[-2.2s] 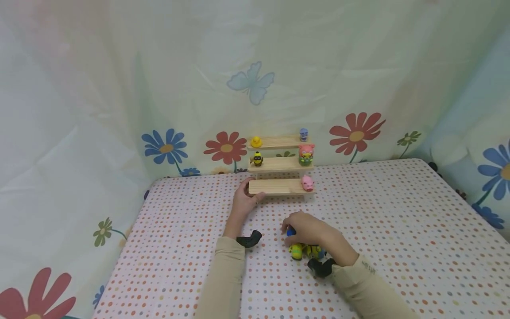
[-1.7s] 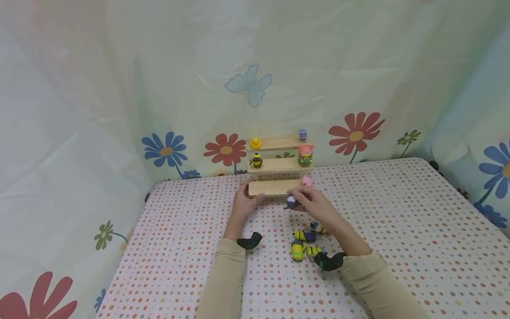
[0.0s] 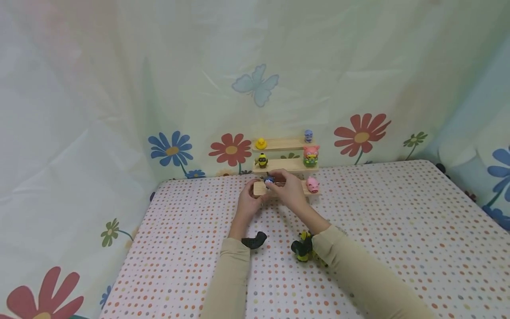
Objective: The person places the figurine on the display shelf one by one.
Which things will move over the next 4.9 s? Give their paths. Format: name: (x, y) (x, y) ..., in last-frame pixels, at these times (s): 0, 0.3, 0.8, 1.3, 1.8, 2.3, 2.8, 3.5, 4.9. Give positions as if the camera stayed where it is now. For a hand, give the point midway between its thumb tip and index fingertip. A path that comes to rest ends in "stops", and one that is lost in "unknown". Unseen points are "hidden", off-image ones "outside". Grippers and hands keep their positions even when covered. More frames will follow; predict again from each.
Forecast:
yellow minion figurine in green: (302, 255) (302, 255) (302, 255) (302, 255) (302, 255) (297, 237) (290, 230) (291, 214) (277, 160)
right hand: (279, 179) (274, 177) (274, 180) (284, 185) (308, 248) (304, 239) (299, 227) (298, 213) (285, 159)

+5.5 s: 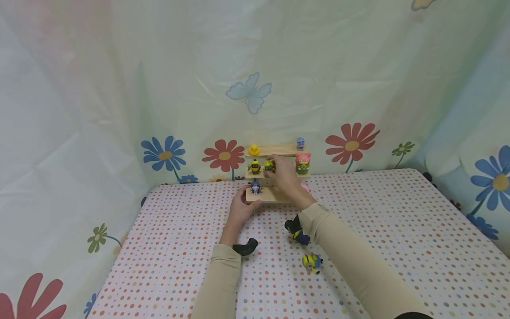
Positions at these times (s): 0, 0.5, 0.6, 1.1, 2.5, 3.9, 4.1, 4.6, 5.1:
yellow minion figurine with dark cape: (300, 237) (300, 237) (300, 237) (300, 237) (294, 214) (292, 198) (292, 198) (288, 196) (271, 186)
right hand: (277, 166) (276, 164) (276, 165) (279, 164) (299, 216) (298, 195) (299, 196) (295, 194) (281, 184)

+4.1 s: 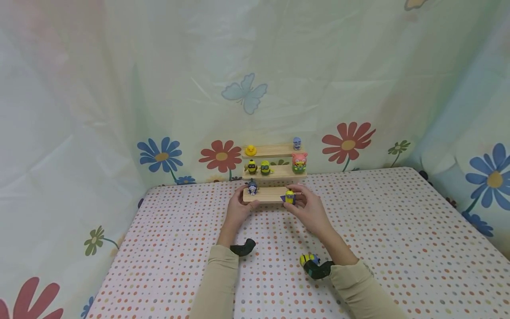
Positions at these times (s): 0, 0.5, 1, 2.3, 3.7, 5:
yellow minion figurine with dark cape: (289, 198) (285, 196) (268, 186) stops
yellow minion figurine in blue overalls: (309, 260) (309, 260) (309, 260) (309, 260) (298, 216) (282, 187)
right hand: (296, 196) (292, 193) (278, 184) (281, 186) (304, 218) (291, 187)

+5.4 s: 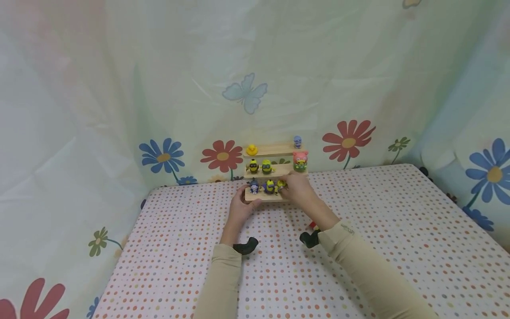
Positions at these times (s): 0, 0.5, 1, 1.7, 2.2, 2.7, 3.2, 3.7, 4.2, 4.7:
yellow minion figurine with red hat: (313, 226) (313, 226) (313, 226) (313, 216) (310, 190) (310, 190) (308, 191) (290, 165) (284, 163) (282, 164)
right hand: (292, 185) (294, 183) (328, 206) (321, 220) (315, 188) (313, 185) (309, 189) (295, 169) (290, 165) (289, 166)

